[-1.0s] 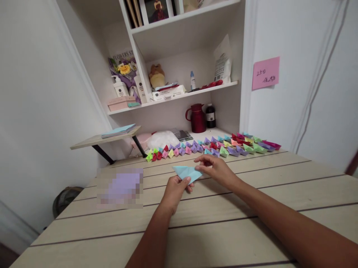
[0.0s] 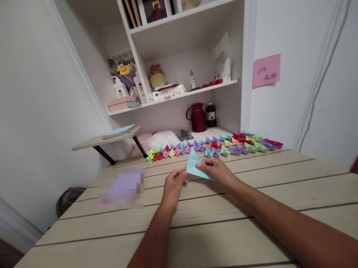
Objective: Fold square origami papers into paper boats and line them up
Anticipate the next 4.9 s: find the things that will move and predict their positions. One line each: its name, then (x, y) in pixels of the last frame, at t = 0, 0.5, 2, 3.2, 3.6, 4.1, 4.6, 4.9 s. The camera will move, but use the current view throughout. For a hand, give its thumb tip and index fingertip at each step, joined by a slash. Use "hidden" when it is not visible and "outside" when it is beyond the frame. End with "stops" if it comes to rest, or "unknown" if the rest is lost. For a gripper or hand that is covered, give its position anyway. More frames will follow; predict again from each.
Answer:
light blue origami paper: (195, 165) (189, 169) (196, 184) (204, 190) (204, 195) (209, 202) stops
left hand: (188, 172)/(187, 171) (185, 173)/(184, 177) (190, 180)/(187, 187) (194, 180)/(193, 183) (197, 183)/(195, 179) (201, 195)/(202, 195) (198, 196)/(203, 196) (202, 202)/(201, 196)
right hand: (196, 166)/(204, 171) (193, 169)/(199, 173) (197, 163)/(189, 158) (201, 183)/(198, 175) (206, 186)/(202, 183) (216, 194)/(204, 192) (220, 203)/(208, 195) (218, 208)/(211, 200)

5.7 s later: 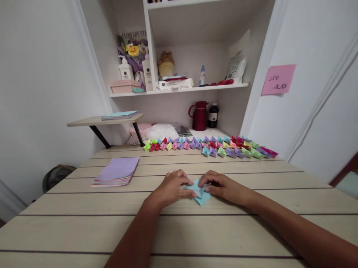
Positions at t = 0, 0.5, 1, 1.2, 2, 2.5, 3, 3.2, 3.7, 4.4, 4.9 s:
light blue origami paper: (200, 193) (203, 192) (201, 195) (205, 195) (205, 196) (205, 194) (204, 191) (206, 191) stops
left hand: (198, 199)/(196, 187) (200, 190)/(198, 189) (199, 187)/(197, 191) (203, 196)/(198, 189) (203, 201)/(200, 192) (197, 189)/(194, 192) (195, 191)/(193, 189) (196, 191)/(206, 185) (197, 197)/(196, 196) (206, 199)/(205, 196) (204, 194)/(203, 197)
right hand: (205, 190)/(200, 188) (204, 194)/(200, 186) (206, 192)/(203, 191) (205, 184)/(204, 191) (215, 197)/(207, 194) (206, 187)/(209, 189) (206, 186)/(205, 173) (205, 186)/(210, 181) (210, 183)/(210, 177) (206, 187)/(206, 181) (207, 189)/(200, 175)

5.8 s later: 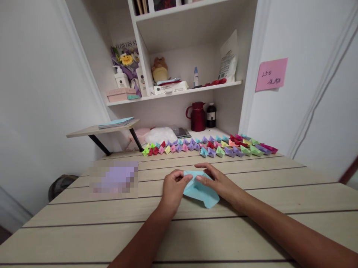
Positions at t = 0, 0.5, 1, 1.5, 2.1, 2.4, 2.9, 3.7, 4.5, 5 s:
light blue origami paper: (200, 190) (202, 191) (200, 194) (197, 197) (195, 194) (197, 184) (197, 176) (196, 181) (193, 191) (198, 189)
left hand: (192, 176)/(189, 181) (200, 190)/(199, 194) (200, 193)/(195, 175) (197, 182)/(187, 170) (192, 191)/(191, 188) (192, 184)/(190, 188) (193, 177)/(189, 185) (192, 179)/(189, 184) (189, 197)/(191, 184) (193, 196)/(194, 197)
right hand: (197, 177)/(196, 168) (199, 177)/(198, 174) (202, 190)/(193, 175) (199, 192)/(191, 174) (198, 191)/(190, 171) (197, 180)/(195, 167) (197, 177)/(197, 181) (197, 184)/(198, 182) (198, 190)/(201, 195) (207, 197)/(204, 194)

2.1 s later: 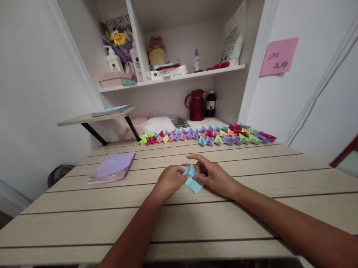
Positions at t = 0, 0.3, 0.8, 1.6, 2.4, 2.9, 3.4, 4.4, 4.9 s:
light blue origami paper: (192, 180) (194, 171) (195, 163) (194, 168) (190, 178) (195, 176) (197, 175) stops
left hand: (189, 178)/(188, 175) (189, 170)/(187, 174) (191, 164)/(186, 172) (189, 166)/(186, 171) (185, 184)/(188, 171) (190, 182)/(191, 183) (192, 173)/(188, 178) (193, 178)/(198, 180) (194, 181)/(195, 173)
right hand: (195, 177)/(187, 159) (194, 167)/(192, 155) (194, 164)/(195, 168) (194, 171)/(195, 169) (195, 177)/(198, 181) (204, 183)/(201, 180) (202, 171)/(204, 176) (201, 177)/(202, 180) (205, 181)/(198, 171)

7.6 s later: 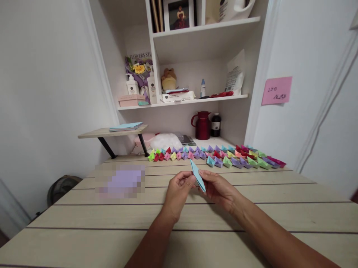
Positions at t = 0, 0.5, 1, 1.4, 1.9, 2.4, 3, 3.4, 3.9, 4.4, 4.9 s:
light blue origami paper: (197, 177) (200, 177) (193, 180) (193, 185) (185, 180) (193, 181) (196, 199) (201, 203) (202, 207) stops
left hand: (196, 177)/(197, 177) (202, 184)/(197, 175) (197, 182)/(196, 178) (192, 185)/(195, 188) (185, 187)/(189, 185) (188, 187)/(191, 187) (189, 198)/(191, 199) (193, 204)/(194, 187) (197, 216)/(194, 193) (193, 204)/(193, 210) (200, 215)/(203, 217)
right hand: (198, 172)/(197, 176) (198, 171)/(197, 174) (195, 173)/(197, 179) (193, 176)/(197, 171) (189, 186)/(188, 178) (198, 182)/(195, 179) (206, 198)/(200, 196) (216, 207)/(208, 205) (215, 208)/(206, 204) stops

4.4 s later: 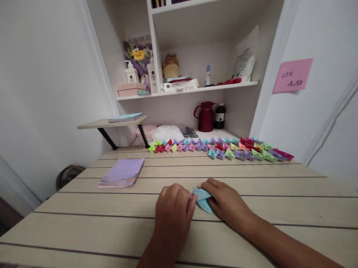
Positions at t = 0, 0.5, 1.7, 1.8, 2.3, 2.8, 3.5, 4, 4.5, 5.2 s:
light blue origami paper: (202, 199) (203, 198) (205, 207) (205, 206) (207, 204) (205, 220) (202, 206) (206, 211) (206, 216) (205, 211)
left hand: (191, 195)/(191, 200) (198, 205)/(201, 207) (190, 206)/(193, 210) (193, 209)/(196, 213) (186, 205)/(187, 200) (192, 209)/(195, 211) (193, 216)/(195, 216) (198, 218)/(202, 226) (195, 219)/(197, 211) (192, 218)/(194, 216)
right hand: (212, 198)/(201, 195) (213, 198)/(203, 196) (208, 200)/(199, 199) (208, 199)/(198, 199) (210, 197)/(207, 198) (202, 208)/(201, 216) (208, 198)/(200, 199) (206, 203)/(202, 205) (211, 212)/(197, 203) (213, 204)/(212, 207)

